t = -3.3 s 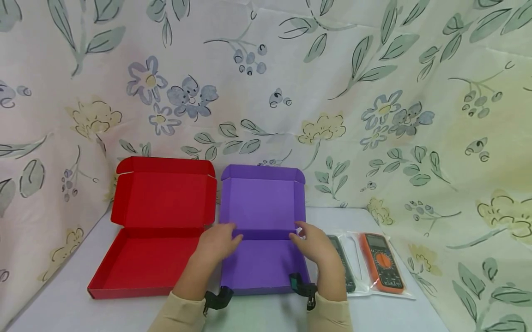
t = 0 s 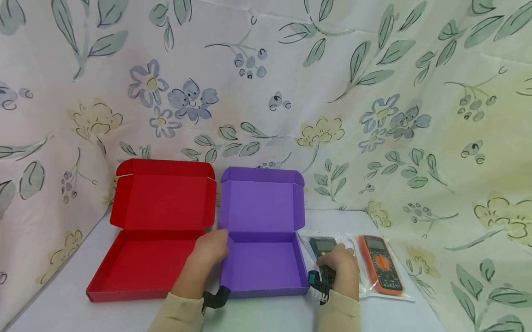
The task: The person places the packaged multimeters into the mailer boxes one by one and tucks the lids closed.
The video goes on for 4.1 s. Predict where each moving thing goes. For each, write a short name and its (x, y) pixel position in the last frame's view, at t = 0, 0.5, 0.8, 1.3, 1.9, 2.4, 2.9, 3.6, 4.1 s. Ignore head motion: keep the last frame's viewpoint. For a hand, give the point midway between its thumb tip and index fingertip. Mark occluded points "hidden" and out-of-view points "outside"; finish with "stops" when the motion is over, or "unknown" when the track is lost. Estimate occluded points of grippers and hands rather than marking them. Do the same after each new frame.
dark green multimeter in plastic bag: (327, 261) (326, 260) (326, 260) (325, 259) (328, 255) (330, 252) (333, 250) (325, 246) (316, 242)
right hand: (329, 259) (327, 259) (326, 259) (328, 257) (332, 251) (333, 247) (337, 243) (326, 239) (316, 237)

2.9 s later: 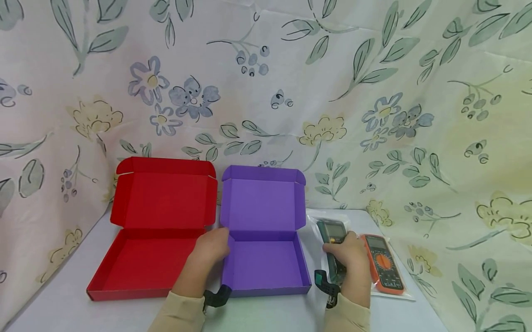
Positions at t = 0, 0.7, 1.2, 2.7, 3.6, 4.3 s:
dark green multimeter in plastic bag: (337, 250) (329, 246) (321, 243) (280, 245) (270, 251) (268, 252)
right hand: (338, 242) (328, 238) (318, 236) (279, 246) (265, 250) (262, 251)

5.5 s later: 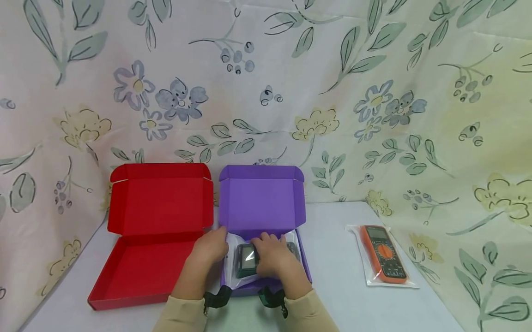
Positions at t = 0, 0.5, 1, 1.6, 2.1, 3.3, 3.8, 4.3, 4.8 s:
right hand: (255, 258) (253, 260) (253, 260) (254, 259) (255, 259) (256, 258) (253, 261) (251, 257) (255, 247)

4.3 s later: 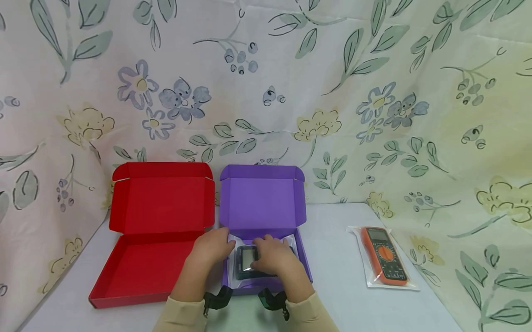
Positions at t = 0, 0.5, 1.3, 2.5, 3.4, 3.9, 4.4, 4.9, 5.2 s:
purple mailer box: (263, 232) (263, 232) (263, 232) (263, 232) (263, 232) (263, 232) (264, 234) (264, 238) (265, 243)
left hand: (230, 243) (230, 238) (230, 223) (228, 212) (230, 213) (228, 211) (224, 213) (223, 215) (221, 216)
right hand: (252, 257) (256, 248) (268, 231) (294, 216) (298, 215) (300, 216) (304, 217) (307, 221) (307, 223)

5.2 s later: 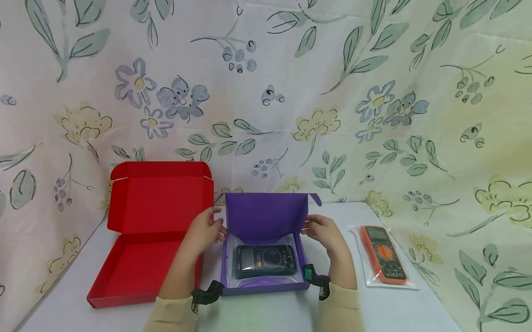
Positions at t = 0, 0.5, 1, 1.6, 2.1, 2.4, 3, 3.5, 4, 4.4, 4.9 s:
purple mailer box: (264, 243) (265, 246) (265, 251) (265, 257) (266, 259) (265, 259) (266, 261) (266, 262) stops
left hand: (220, 215) (223, 218) (226, 226) (226, 232) (225, 237) (227, 239) (228, 242) (227, 246) (227, 251) (227, 258) (227, 262)
right hand: (306, 222) (305, 223) (305, 226) (305, 229) (306, 231) (304, 233) (304, 239) (305, 242) (304, 247) (302, 255) (303, 261)

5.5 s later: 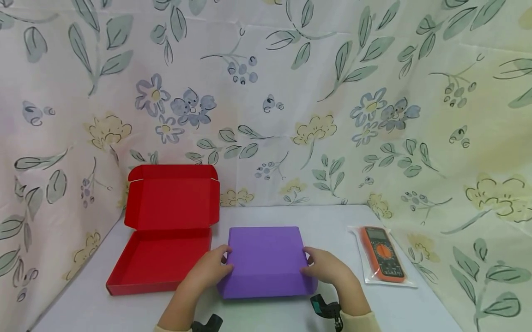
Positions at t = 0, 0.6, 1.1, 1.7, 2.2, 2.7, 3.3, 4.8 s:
left hand: (231, 262) (227, 278) (225, 282) (225, 285) (225, 286) (224, 286) (226, 287) (226, 293)
right hand: (302, 262) (304, 270) (306, 278) (307, 277) (307, 280) stops

